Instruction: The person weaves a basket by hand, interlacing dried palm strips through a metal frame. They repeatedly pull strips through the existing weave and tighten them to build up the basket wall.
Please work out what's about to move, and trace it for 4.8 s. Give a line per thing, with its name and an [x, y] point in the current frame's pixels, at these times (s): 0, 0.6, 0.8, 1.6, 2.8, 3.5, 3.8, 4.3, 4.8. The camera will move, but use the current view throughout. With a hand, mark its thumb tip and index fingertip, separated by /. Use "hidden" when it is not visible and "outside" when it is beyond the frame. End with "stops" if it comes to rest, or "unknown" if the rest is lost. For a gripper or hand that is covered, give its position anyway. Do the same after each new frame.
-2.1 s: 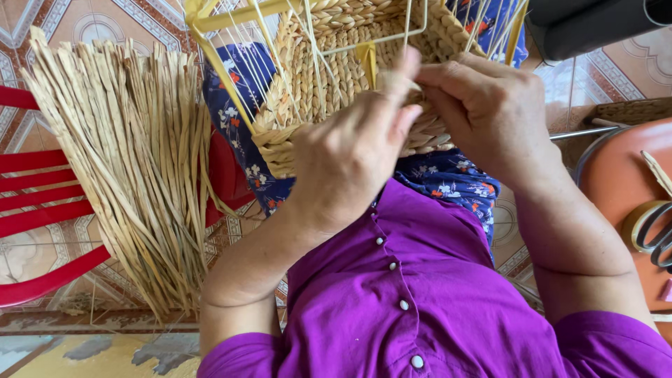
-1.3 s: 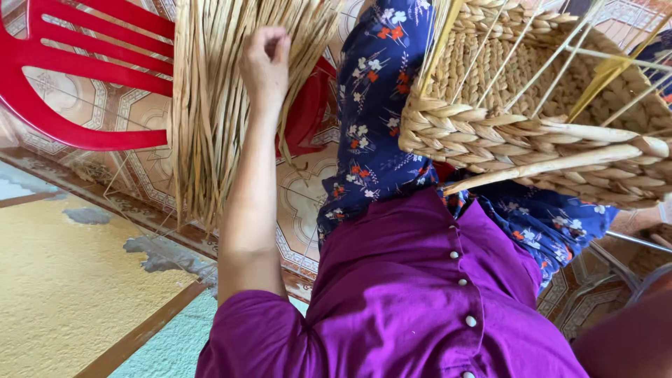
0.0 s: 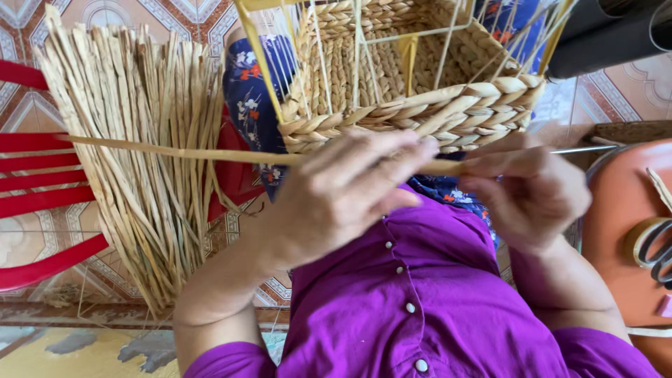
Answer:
dried palm strip: [262, 158] [259, 158] [234, 148] [224, 204] [357, 198] [219, 194] [283, 42] [410, 21] [444, 12]
left hand: [416, 185]/[426, 139] [461, 109]/[459, 93] [457, 115]/[455, 97] [431, 157]/[439, 99] [382, 121]/[375, 99] [385, 114]/[379, 104] [411, 152]/[388, 125] [388, 88]/[389, 80] [384, 85]/[378, 79]
right hand: [470, 169]/[490, 160] [489, 101]/[509, 101] [487, 122]/[510, 123] [477, 52]/[493, 55] [438, 98]/[432, 86] [416, 128]/[417, 91] [415, 96]/[428, 75] [426, 85]/[425, 73] [431, 73]/[439, 53]

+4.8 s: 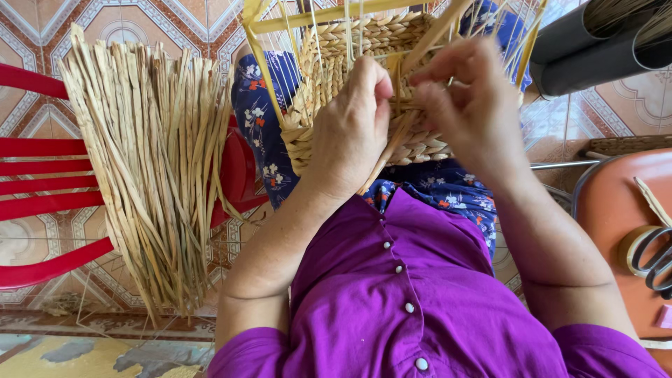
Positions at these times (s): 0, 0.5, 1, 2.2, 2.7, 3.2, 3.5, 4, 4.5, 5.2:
woven basket with metal frame: [394, 79] [392, 83] [394, 84] [402, 87] [392, 83] [408, 76] [405, 67] [401, 78] [415, 78] [407, 74]
dried palm strip: [441, 26] [536, 53] [533, 87] [210, 167] [277, 159] [277, 159] [202, 211] [292, 189] [338, 178] [338, 178]
left hand: [383, 94]/[378, 88] [377, 121]/[362, 105] [332, 106]/[335, 104] [178, 159]/[204, 148] [102, 317]/[204, 191] [370, 134]/[372, 105] [375, 113]/[386, 85] [356, 121]/[335, 112] [140, 108]/[127, 107] [163, 158]/[162, 154]
right hand: [428, 83]/[436, 65] [431, 89]/[441, 78] [448, 77]/[467, 72] [608, 85]/[601, 85] [468, 106]/[458, 97] [405, 125]/[400, 95] [393, 101]/[403, 91] [397, 107]/[403, 98] [490, 123]/[494, 113] [482, 126]/[484, 89]

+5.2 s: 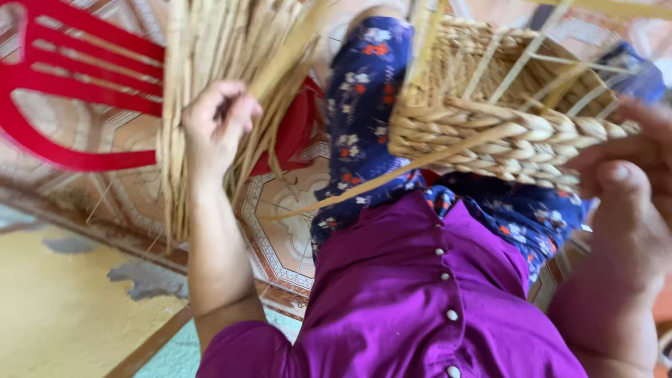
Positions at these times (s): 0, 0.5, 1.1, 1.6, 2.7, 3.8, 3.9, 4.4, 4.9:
woven basket with metal frame: [509, 100] [509, 100] [527, 105] [525, 110] [522, 100] [516, 101] [516, 96] [523, 97] [522, 101]
dried palm strip: [399, 173] [399, 173] [466, 151] hidden [384, 122] [242, 201] [249, 171] [244, 176] [256, 156]
dried palm strip: [284, 58] [370, 136] [361, 130] [343, 125] [405, 196] [413, 212] [411, 211] [319, 107] [391, 121]
left hand: [247, 99]/[248, 96] [455, 199]/[480, 152] [507, 140]/[517, 124] [507, 134]/[503, 129] [461, 86]/[480, 102] [404, 121]/[394, 103] [411, 122]/[406, 99] [441, 129]/[437, 115] [482, 105]/[483, 91]
right hand: [613, 178]/[617, 141] [490, 193]/[513, 191] [533, 152]/[559, 155] [513, 180]/[532, 175] [496, 121]/[508, 111] [492, 103]/[516, 95] [491, 105]/[519, 95] [462, 127]/[471, 106] [494, 112]/[504, 96]

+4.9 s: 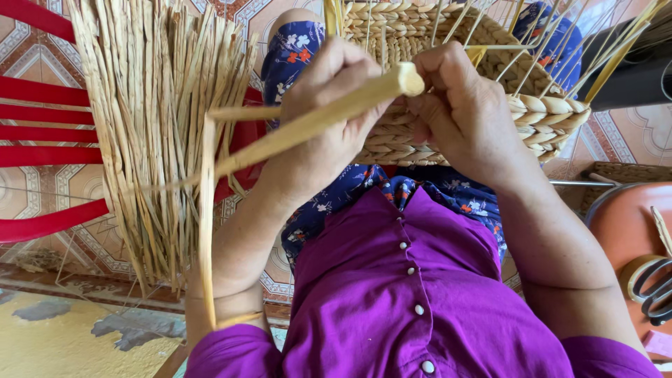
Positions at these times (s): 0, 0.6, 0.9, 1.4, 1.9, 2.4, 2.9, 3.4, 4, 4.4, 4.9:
woven basket with metal frame: [452, 73] [454, 76] [452, 75] [452, 73] [451, 77] [446, 77] [448, 75] [452, 77] [453, 78] [425, 77] [425, 77]
dried palm strip: [207, 178] [200, 221] [177, 231] [300, 161] [314, 40] [231, 76] [257, 121] [331, 118] [306, 177] [309, 158] [309, 158]
dried palm strip: [315, 121] [320, 109] [333, 118] [336, 127] [170, 132] [167, 199] [169, 206] [269, 24] [358, 17] [301, 68] [200, 91]
left hand: [394, 89]/[394, 74] [320, 121]/[288, 93] [307, 127]/[290, 111] [315, 159]/[313, 138] [351, 137]/[342, 105] [348, 126]/[334, 87] [340, 154]/[344, 99] [326, 113]/[311, 91] [325, 67]/[337, 50] [277, 100]/[283, 79] [182, 73]/[198, 70]
right hand: [413, 93]/[418, 75] [390, 110]/[390, 93] [390, 96]/[404, 85] [372, 145]/[364, 109] [380, 100]/[382, 83] [365, 103]/[365, 96] [380, 77]/[393, 65] [355, 92]/[362, 73] [330, 116]/[343, 98] [485, 77]/[471, 74] [545, 88]/[533, 86]

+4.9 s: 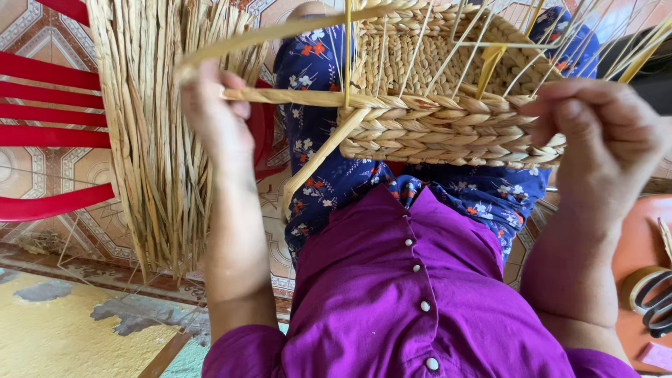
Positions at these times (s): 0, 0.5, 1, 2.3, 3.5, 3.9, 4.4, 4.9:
woven basket with metal frame: [452, 84] [468, 84] [479, 86] [446, 105] [444, 99] [429, 101] [438, 97] [429, 96]
dried palm strip: [320, 155] [342, 133] [203, 96] [431, 130] [671, 159] [496, 113] [333, 155] [335, 158]
dried palm strip: [215, 84] [250, 70] [182, 151] [450, 240] [443, 231] [458, 210] [378, 147] [589, 79]
left hand: [199, 65]/[215, 63] [333, 160]/[327, 147] [351, 101]/[338, 92] [314, 72]/[291, 40] [584, 135]/[620, 113] [499, 107]/[495, 97] [541, 104]/[535, 105] [574, 96]/[573, 86]
right hand: [566, 100]/[554, 96] [379, 100]/[378, 82] [370, 103]/[377, 80] [584, 123]/[596, 101] [573, 103]/[576, 98] [577, 92]/[590, 93] [557, 125]/[569, 101] [570, 101]/[574, 99]

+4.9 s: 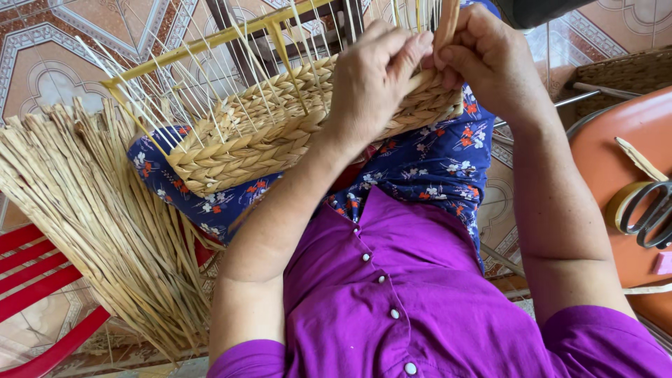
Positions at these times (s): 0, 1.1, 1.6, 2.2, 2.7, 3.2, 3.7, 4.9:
dried palm strip: [252, 208] [176, 179] [262, 28] [204, 184] [263, 164] [303, 110] [348, 50] [187, 189]
dried palm strip: [448, 21] hidden [232, 224] [233, 144] [250, 126] [295, 30] [249, 206] [359, 34]
left hand: [433, 51]/[430, 40] [397, 81]/[380, 68] [421, 79]/[409, 74] [364, 103]/[371, 77] [374, 79]/[369, 82] [394, 86]/[371, 79] [409, 101]/[405, 87] [377, 71]/[370, 61]
right hand: [443, 50]/[446, 47] [406, 66]/[412, 60] [408, 62]/[411, 63] [430, 41]/[430, 32] [396, 74]/[395, 67] [396, 64]/[403, 55] [389, 68]/[388, 59] [388, 68]/[393, 59]

